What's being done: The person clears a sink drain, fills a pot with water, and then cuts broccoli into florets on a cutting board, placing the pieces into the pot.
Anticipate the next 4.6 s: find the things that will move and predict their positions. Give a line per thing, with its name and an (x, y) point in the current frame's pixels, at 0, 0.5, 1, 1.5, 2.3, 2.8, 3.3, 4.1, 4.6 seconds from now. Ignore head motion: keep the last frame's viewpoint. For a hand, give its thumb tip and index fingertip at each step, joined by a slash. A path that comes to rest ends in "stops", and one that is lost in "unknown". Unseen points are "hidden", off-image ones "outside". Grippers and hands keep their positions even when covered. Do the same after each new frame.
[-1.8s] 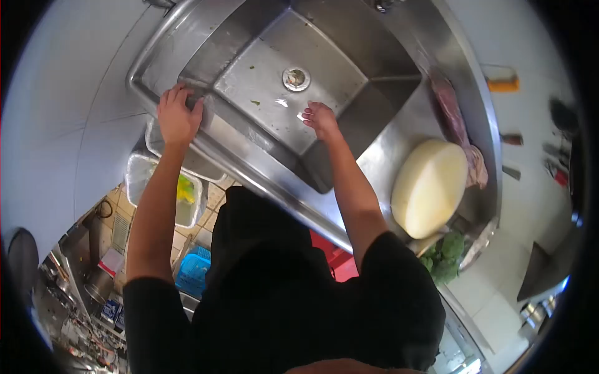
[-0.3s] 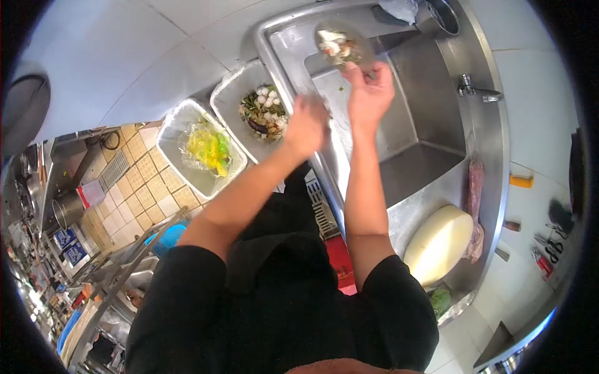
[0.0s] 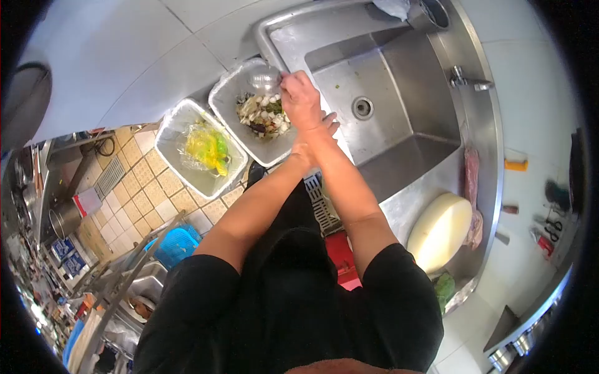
metal drain strainer: (265, 78) (365, 128) (363, 110) stops
metal bowl of broccoli: (443, 290) (443, 290) (443, 290) (443, 290) (443, 290) (443, 290) (423, 317) (423, 299) (423, 299)
left hand: (333, 140)/(336, 122) (338, 114)/(335, 109) (338, 112)/(337, 108) (334, 114)/(331, 110) (365, 133)/(363, 124) (406, 297)/(406, 288) (419, 287)/(418, 285) (457, 268)/(463, 259) (414, 267)/(438, 244)
right hand: (286, 87)/(284, 85) (366, 132)/(369, 134) (351, 121)/(350, 119) (394, 191)/(389, 187) (409, 339)/(410, 333) (390, 343)/(389, 340) (393, 330)/(394, 320) (411, 360)/(412, 356) outside/(478, 368)

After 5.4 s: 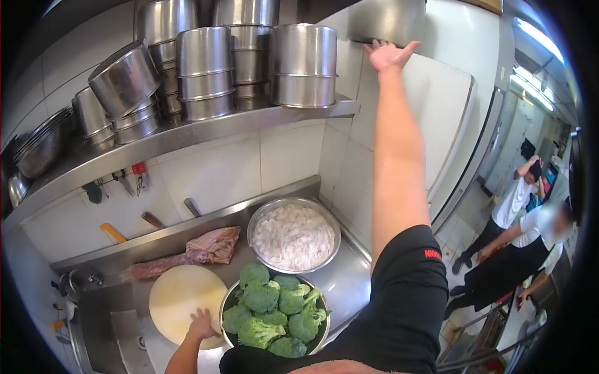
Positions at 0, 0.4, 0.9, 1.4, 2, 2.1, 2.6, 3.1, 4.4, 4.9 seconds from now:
large steel stockpot: (386, 21) (405, 27) (418, 18) (428, 18) (433, 43) (419, 62) (264, 275) (97, 311) (133, 341) (133, 341)
left hand: (222, 338)/(204, 309) (223, 339)/(205, 308) (222, 337)/(204, 307) (222, 336)/(204, 307) (223, 323)/(208, 302) (237, 305)/(213, 261) outside/(233, 373) (87, 340)/(87, 334) (94, 286)/(94, 281) (93, 274)/(95, 278)
right hand: (422, 43)/(388, 39) (436, 57)/(420, 69) (460, 58)/(425, 48) (464, 68)/(433, 53) (475, 124)/(447, 92) (464, 148)/(436, 120) (337, 296)/(318, 282) (133, 339)/(139, 334) (164, 364)/(168, 364) (138, 355)/(147, 358)

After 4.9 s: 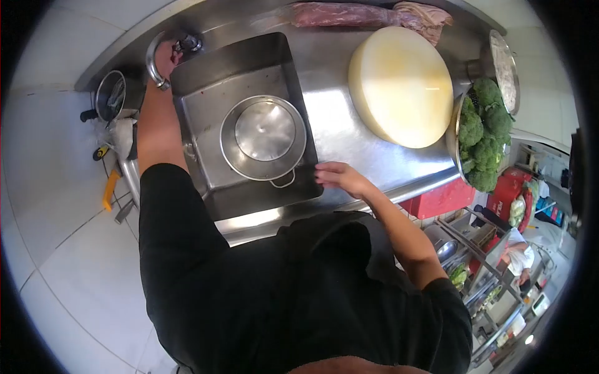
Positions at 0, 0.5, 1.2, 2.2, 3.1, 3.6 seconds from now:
large steel stockpot: (263, 138) (263, 138) (255, 109) (254, 100) stops
chrome swivel faucet: (161, 54) (172, 51) (188, 42) stops
left hand: (174, 41)/(177, 46) (175, 72)/(182, 61) (243, 144)/(241, 143) (130, 180)/(120, 153) unknown
right hand: (320, 173)/(316, 168) (278, 163)/(286, 168) (262, 114)/(261, 114) (504, 165)/(512, 156) unknown

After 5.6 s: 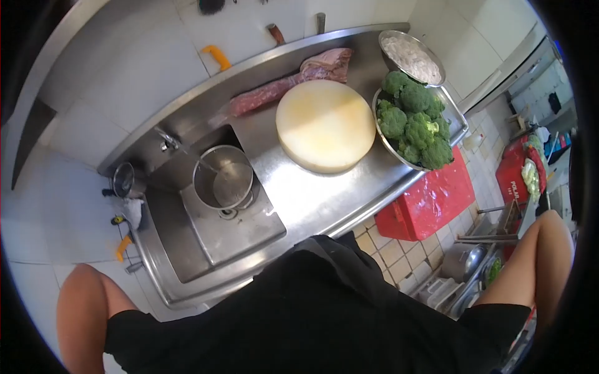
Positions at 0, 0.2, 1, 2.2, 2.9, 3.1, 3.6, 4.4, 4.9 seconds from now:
cleaver with wooden handle: (276, 34) (276, 34) (276, 34) (386, 83) (477, 154) (475, 145) (388, 140) (356, 180) (328, 215)
broccoli head: (422, 129) (422, 129) (422, 129) (422, 129) (427, 133) (423, 129) (295, 202) (298, 198) (298, 189)

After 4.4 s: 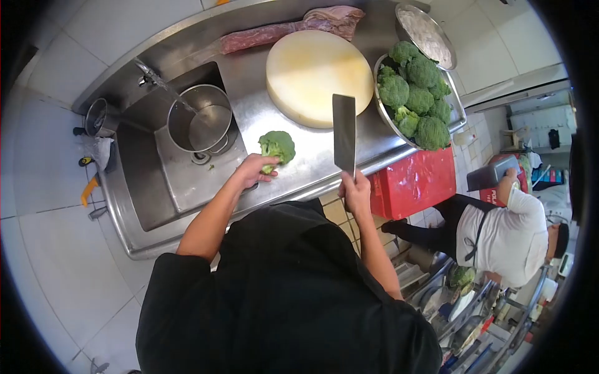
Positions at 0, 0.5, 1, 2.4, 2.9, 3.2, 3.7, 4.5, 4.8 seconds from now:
cleaver with wooden handle: (344, 138) (307, 171) (309, 172) (308, 165) (306, 162) (315, 163) (306, 166) (318, 170) (308, 170)
broccoli head: (276, 149) (277, 139) (279, 138) (288, 141) stops
left hand: (278, 160)/(278, 161) (277, 153)/(282, 151) (279, 152)/(284, 150) (275, 156)/(272, 146) (276, 156)/(274, 148) (274, 154)/(271, 147) (286, 149)/(286, 155) (284, 156)/(274, 154) (284, 159)/(275, 153)
right hand: (344, 178)/(342, 177) (326, 197)/(330, 195) (328, 192)/(332, 192) (326, 194)/(330, 191) (325, 191)/(330, 188) (329, 196)/(332, 195) (323, 194)/(328, 197) (332, 200)/(337, 204) (328, 199)/(331, 196)

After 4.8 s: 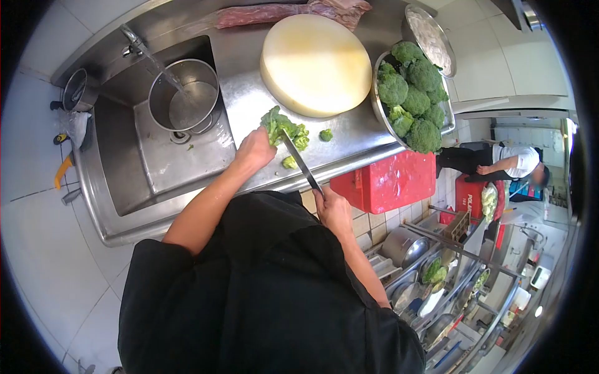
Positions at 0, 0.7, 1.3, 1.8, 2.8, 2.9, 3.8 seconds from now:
cleaver with wooden handle: (299, 161) (308, 156) (298, 159) (312, 166) (298, 163) (300, 162) (303, 156)
left hand: (273, 147)/(264, 139) (274, 145)/(261, 139) (272, 147)/(261, 136) (275, 151)/(273, 151) (277, 145)/(272, 146) (276, 145)/(272, 145) (269, 147)/(257, 137)

